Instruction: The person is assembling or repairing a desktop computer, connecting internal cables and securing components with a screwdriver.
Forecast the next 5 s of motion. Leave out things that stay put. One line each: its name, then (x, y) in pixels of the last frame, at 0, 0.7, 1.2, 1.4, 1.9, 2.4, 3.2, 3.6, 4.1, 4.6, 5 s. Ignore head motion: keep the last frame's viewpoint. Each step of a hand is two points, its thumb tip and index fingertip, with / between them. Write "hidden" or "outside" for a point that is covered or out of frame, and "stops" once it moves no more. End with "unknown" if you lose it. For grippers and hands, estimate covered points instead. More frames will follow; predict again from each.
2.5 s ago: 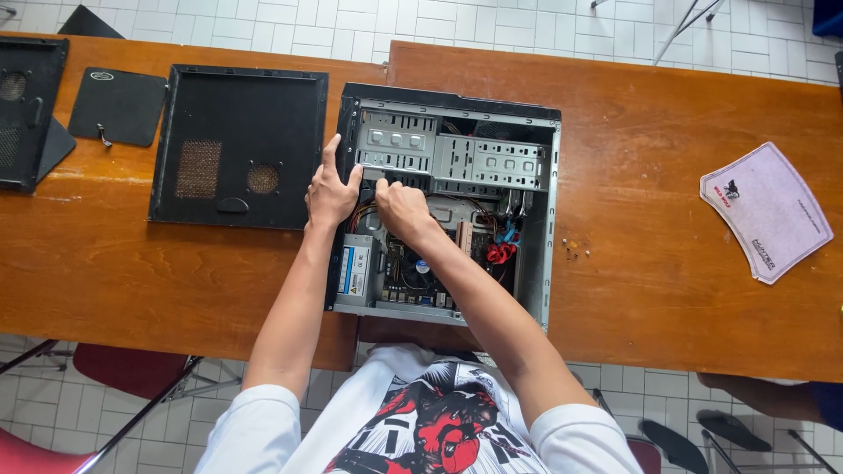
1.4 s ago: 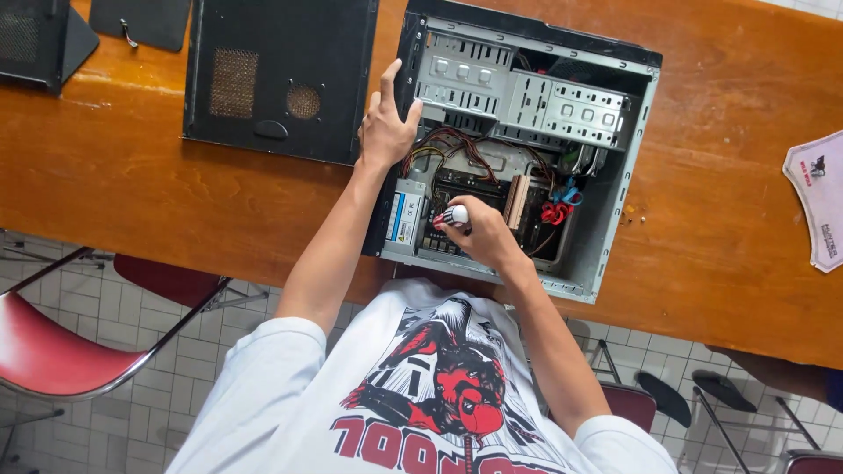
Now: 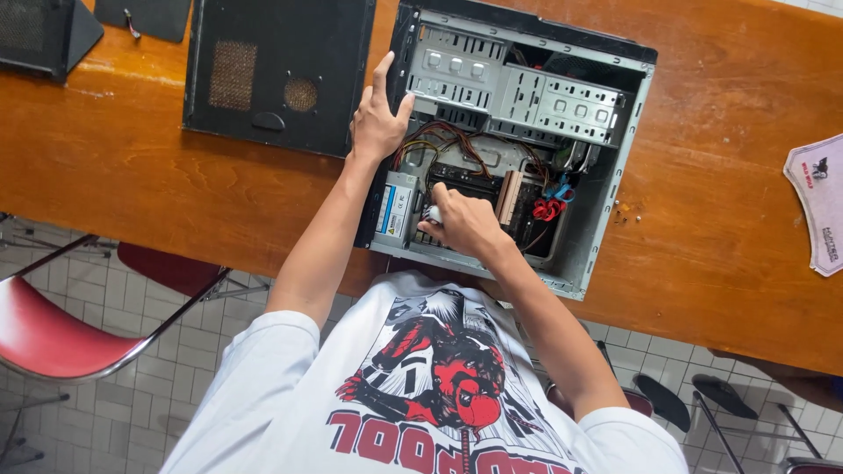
red and white screwdriver: (432, 215) hidden hidden hidden hidden hidden (415, 222) (418, 218) (422, 213) (511, 218) (537, 265)
right hand: (420, 223)/(441, 205) (425, 218)/(418, 209) (417, 224)/(424, 209) (423, 231)/(418, 215) (420, 228)/(417, 212) (414, 229)/(421, 213) (412, 226)/(425, 212) (421, 229)/(429, 213) (414, 224)/(434, 213) (510, 224)/(529, 219) (537, 275)/(554, 268)

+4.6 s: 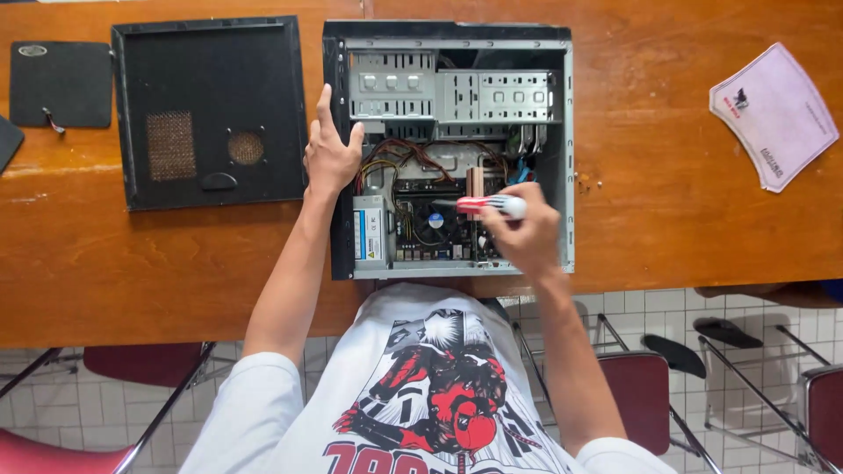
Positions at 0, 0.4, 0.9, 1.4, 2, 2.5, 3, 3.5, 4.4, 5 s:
red and white screwdriver: (482, 205) (520, 245) (533, 242) (526, 252) (524, 251) (524, 253) (515, 254) stops
right hand: (483, 211)/(499, 202) (522, 254)/(536, 244) (534, 248)/(551, 238) (522, 256)/(539, 252) (523, 257)/(536, 250) (522, 257)/(537, 252) (507, 260)/(529, 252) (511, 253)/(538, 250) (503, 252)/(532, 253) (503, 251)/(533, 256)

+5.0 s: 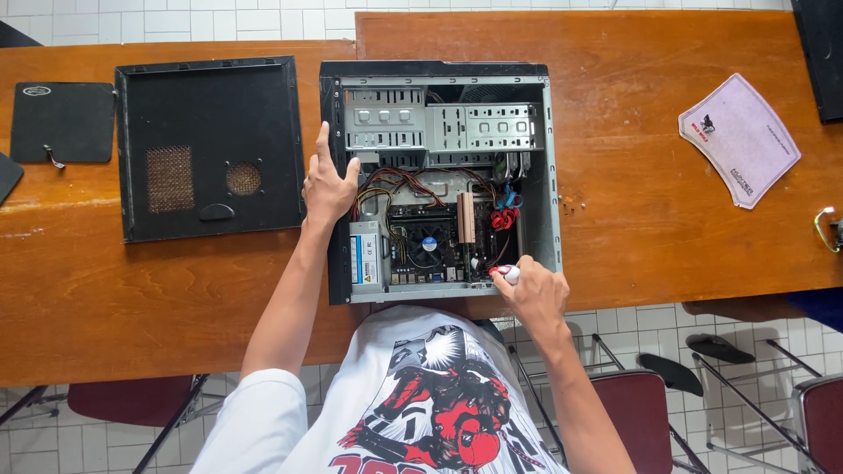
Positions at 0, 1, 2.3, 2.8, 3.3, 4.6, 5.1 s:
red and white screwdriver: (504, 274) (505, 274) (507, 271) (506, 273) (627, 233) (579, 255) (579, 255)
left hand: (355, 161)/(324, 124) (355, 161)/(324, 124) (356, 163)/(326, 125) (354, 164)/(324, 126) (392, 188)/(391, 176) (385, 215)/(382, 187) (385, 210)/(379, 193)
right hand: (492, 272)/(521, 276) (494, 272)/(521, 277) (502, 268)/(527, 272) (493, 271)/(516, 270) (621, 257)/(633, 247) (473, 228)/(468, 223) (433, 218)/(441, 223)

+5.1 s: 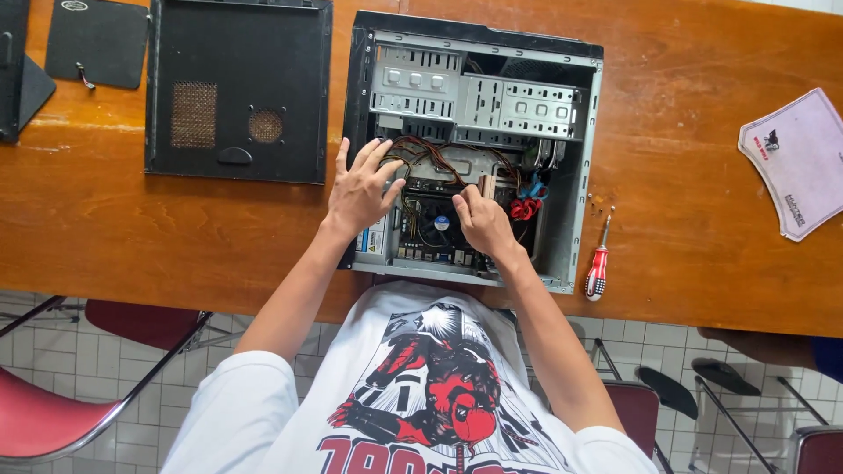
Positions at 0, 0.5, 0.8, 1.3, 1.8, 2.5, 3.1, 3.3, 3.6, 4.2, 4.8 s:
right hand: (453, 197)/(461, 204) (443, 204)/(448, 196) (452, 192)/(461, 194) (438, 208)/(439, 192) (439, 207)/(444, 199) (445, 203)/(449, 197) (444, 200)/(449, 199) (444, 203)/(446, 198) (441, 209)/(435, 196) (441, 209)/(438, 200) (441, 209)/(442, 204)

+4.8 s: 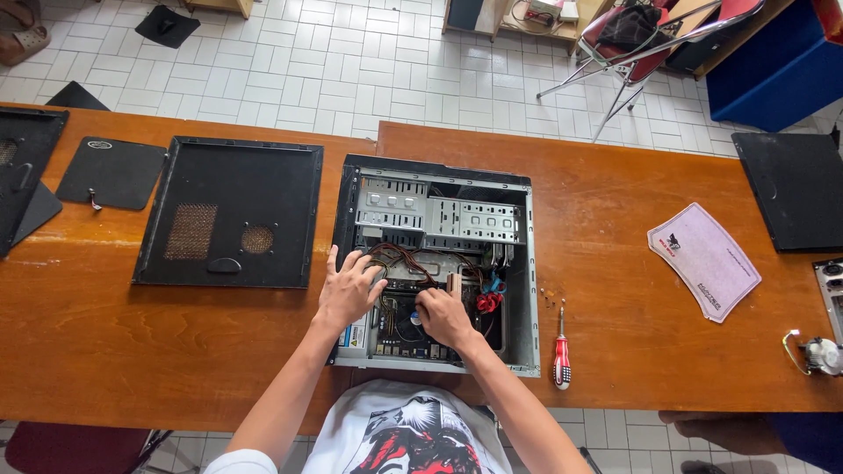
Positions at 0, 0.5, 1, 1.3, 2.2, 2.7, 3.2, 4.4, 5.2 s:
left hand: (385, 283)/(380, 271) (385, 284)/(380, 272) (384, 284)/(379, 272) (385, 285)/(379, 272) (386, 284)/(381, 272) (386, 285)/(381, 274) (391, 292)/(385, 279) (435, 309)/(433, 298) (431, 339)/(437, 308)
right hand: (416, 307)/(417, 303) (395, 310)/(398, 304) (389, 291)/(388, 290) (382, 293)/(383, 291) (401, 301)/(402, 304) (394, 285)/(395, 293) (406, 290)/(400, 293) (511, 314)/(508, 312) (508, 312)/(504, 312)

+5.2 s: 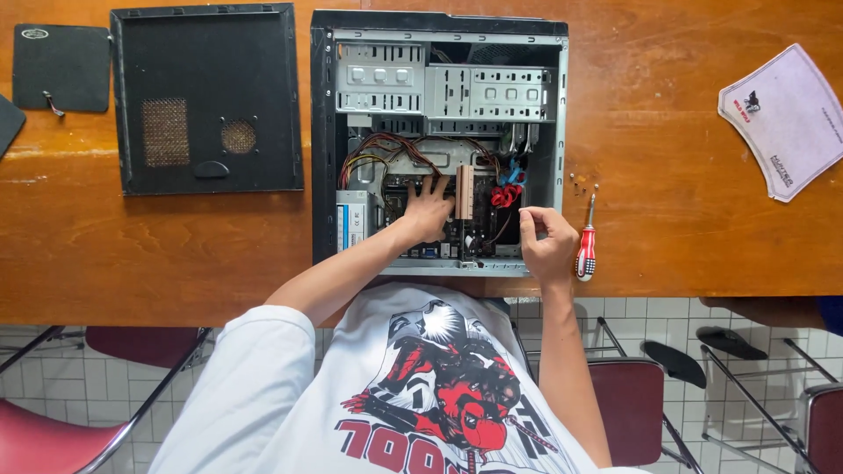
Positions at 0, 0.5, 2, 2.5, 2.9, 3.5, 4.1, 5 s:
left hand: (441, 239)/(448, 205) (425, 203)/(427, 184) (390, 191)/(393, 184) (386, 187)/(388, 183) (384, 186)/(388, 182) (384, 186)/(386, 182) (383, 186)/(386, 182) (392, 196)/(393, 188)
right hand: (525, 212)/(520, 211) (457, 231)/(457, 230) (439, 230)/(441, 235) (396, 237)/(395, 239) (393, 232)/(389, 228) (405, 238)/(400, 236) (399, 232)/(391, 230) (403, 238)/(396, 225)

